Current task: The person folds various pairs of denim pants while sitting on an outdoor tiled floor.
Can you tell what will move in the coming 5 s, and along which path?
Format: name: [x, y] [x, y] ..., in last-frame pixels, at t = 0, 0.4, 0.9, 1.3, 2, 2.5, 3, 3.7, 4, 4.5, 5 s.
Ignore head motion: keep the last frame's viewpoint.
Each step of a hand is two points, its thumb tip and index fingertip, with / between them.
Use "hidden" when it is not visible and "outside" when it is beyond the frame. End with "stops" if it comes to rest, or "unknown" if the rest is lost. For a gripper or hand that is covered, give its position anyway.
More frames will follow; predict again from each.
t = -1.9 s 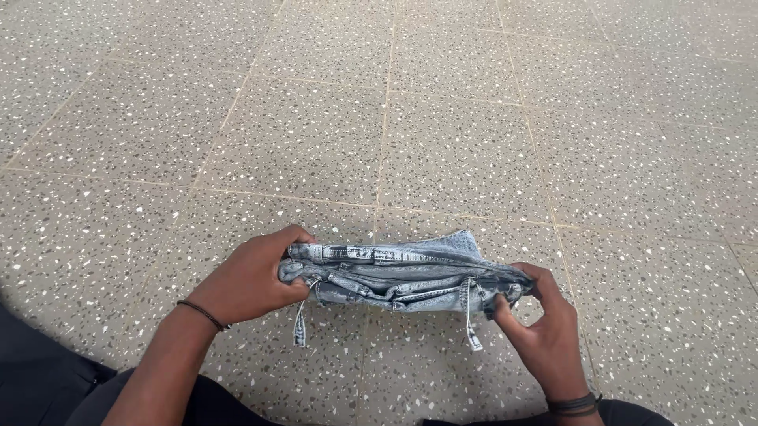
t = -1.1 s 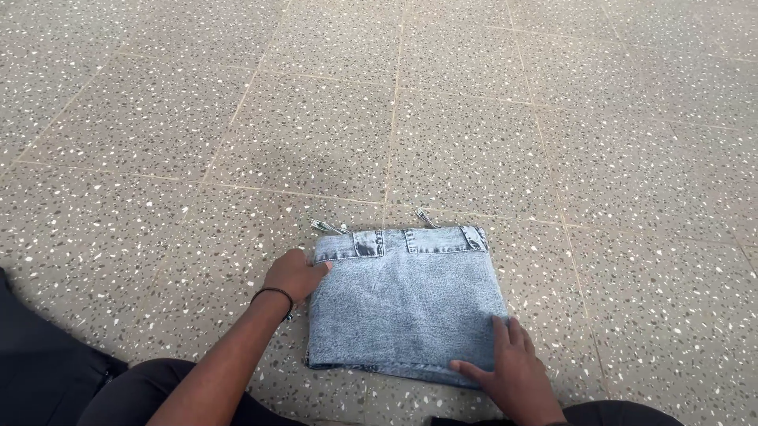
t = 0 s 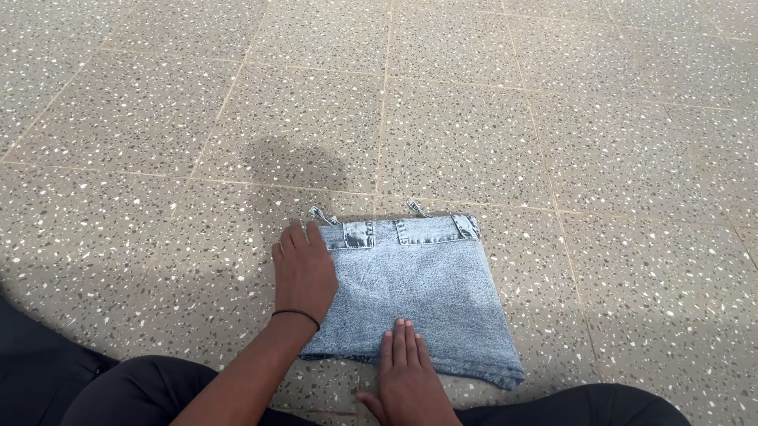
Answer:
light blue denim jeans: [400, 296] [400, 296] [400, 296] [400, 296] [400, 296] [400, 296] [400, 296] [400, 296] [400, 296] [400, 296] [394, 277]
left hand: [334, 262]/[309, 234] [362, 282]/[345, 236] [384, 278]/[345, 236] [388, 278]/[351, 236] [408, 298]/[380, 253] [410, 309]/[381, 259] [414, 310]/[386, 260] [393, 275]/[357, 236] [394, 285]/[346, 239] [325, 379]/[327, 306] [344, 311]/[341, 286]
right hand: [362, 392]/[391, 330] [348, 294]/[372, 253] [420, 279]/[457, 245] [446, 274]/[492, 254] [447, 274]/[491, 255] [380, 286]/[385, 249] [356, 258]/[383, 224] [397, 256]/[425, 219] [405, 272]/[429, 232] [467, 383]/[466, 323] [489, 326]/[492, 311]

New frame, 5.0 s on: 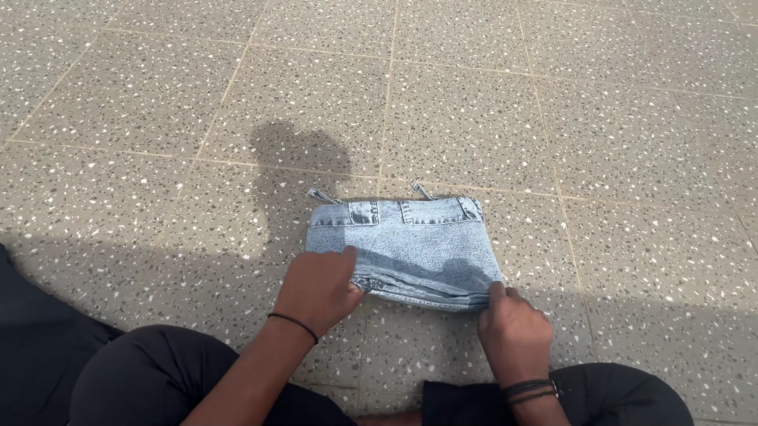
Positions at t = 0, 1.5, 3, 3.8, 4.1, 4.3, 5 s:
left hand: [350, 290]/[348, 266] [344, 250]/[327, 249] [377, 274]/[354, 234] [420, 265]/[426, 228] [402, 234]/[370, 203] [372, 232]/[341, 202] [364, 315]/[349, 267]
right hand: [491, 308]/[495, 294] [416, 289]/[459, 254] [370, 265]/[386, 233] [414, 280]/[439, 244] [413, 276]/[441, 244] [412, 276]/[440, 244] [409, 325]/[440, 265]

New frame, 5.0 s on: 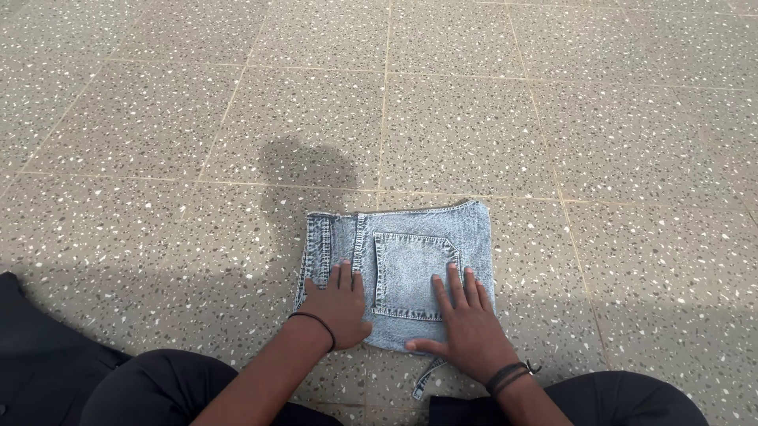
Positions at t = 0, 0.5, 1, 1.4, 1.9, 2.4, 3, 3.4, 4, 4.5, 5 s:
light blue denim jeans: [399, 277] [399, 277] [454, 269] [423, 302] [407, 287] [411, 277] stops
left hand: [366, 323]/[350, 274] [337, 306]/[345, 267] [335, 266]/[341, 214] [332, 238]/[315, 257] [337, 238]/[330, 246] [341, 216]/[353, 232] [347, 231]/[316, 206] [383, 261]/[371, 222] [402, 263]/[380, 222] [389, 258]/[359, 213] [379, 256]/[363, 216]
right hand: [411, 332]/[441, 270] [476, 335]/[457, 287] [590, 260]/[608, 227] [496, 281]/[527, 261] [459, 328]/[502, 288] [411, 335]/[420, 275] [393, 336]/[417, 280] [363, 279]/[392, 240] [449, 265]/[497, 238] [448, 265]/[494, 240] [371, 243]/[395, 214]

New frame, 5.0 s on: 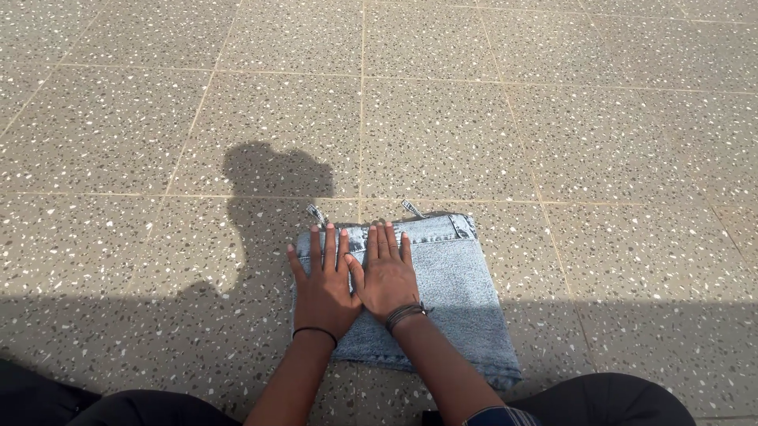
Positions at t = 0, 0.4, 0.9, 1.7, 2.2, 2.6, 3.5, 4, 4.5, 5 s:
light blue denim jeans: [397, 293] [397, 293] [397, 293] [397, 293] [397, 293] [382, 290] [352, 298] [367, 292] [376, 293] [376, 293]
left hand: [359, 273]/[340, 233] [369, 278]/[338, 232] [365, 273]/[331, 231] [366, 272]/[333, 231] [319, 260]/[291, 277] [314, 245]/[309, 243] [360, 257]/[317, 231] [350, 282]/[292, 240] [409, 297]/[393, 251] [366, 256]/[339, 220]
right hand: [350, 260]/[374, 227] [364, 286]/[387, 245] [393, 331]/[458, 311] [423, 286]/[474, 266] [427, 383]/[476, 310] [420, 374]/[467, 307] [459, 301]/[448, 308] [468, 311]/[480, 300] [463, 306]/[495, 302] [461, 311]/[499, 285]

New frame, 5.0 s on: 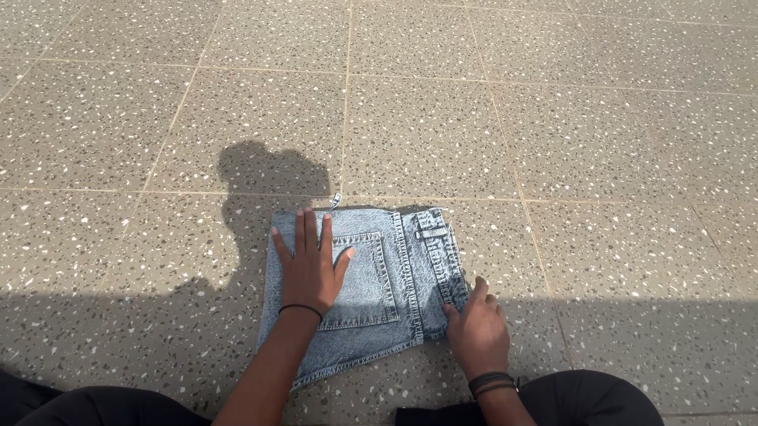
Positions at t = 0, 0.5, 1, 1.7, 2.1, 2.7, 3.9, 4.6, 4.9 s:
light blue denim jeans: [355, 288] [355, 288] [355, 288] [355, 288] [355, 288] [355, 288] [367, 296] [331, 282] [355, 283]
left hand: [352, 251]/[325, 215] [349, 264]/[329, 217] [357, 257]/[326, 219] [371, 266]/[338, 232] [418, 295]/[397, 253] [345, 291]/[308, 266] [311, 258]/[297, 233] [108, 255]/[79, 239] [163, 259]/[149, 249]
right hand: [446, 305]/[484, 279] [337, 262]/[362, 225] [380, 285]/[409, 240] [380, 386]/[430, 308] [386, 384]/[428, 308] [394, 366]/[431, 304] [400, 321]/[402, 295] [515, 284]/[528, 278] [426, 283]/[460, 258]

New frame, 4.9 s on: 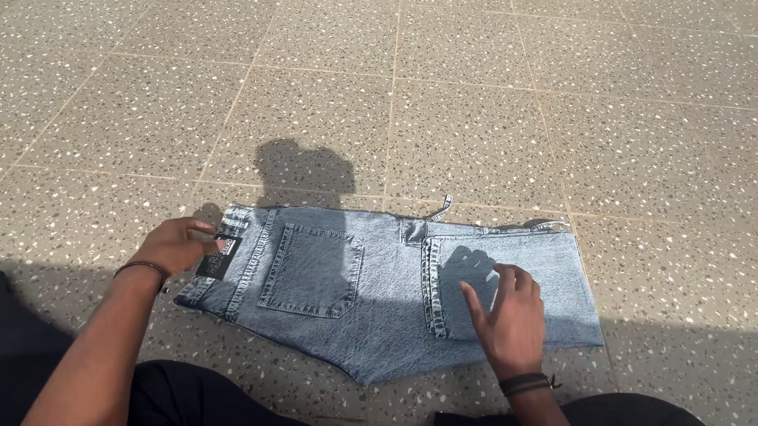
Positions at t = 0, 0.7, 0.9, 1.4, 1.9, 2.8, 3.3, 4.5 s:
left hand: [218, 250]/[206, 239] [258, 245]/[254, 245] [255, 251]/[251, 249] [313, 259]/[316, 247] [437, 295]/[429, 253] [427, 285]/[426, 247] [442, 294]/[424, 246] [424, 283]/[428, 248]
right hand: [468, 291]/[504, 268] [431, 313]/[442, 281] [394, 327]/[416, 296] [395, 331]/[412, 296] [386, 347]/[401, 304] [458, 257]/[499, 228] [509, 255]/[554, 231] [494, 254]/[533, 222]

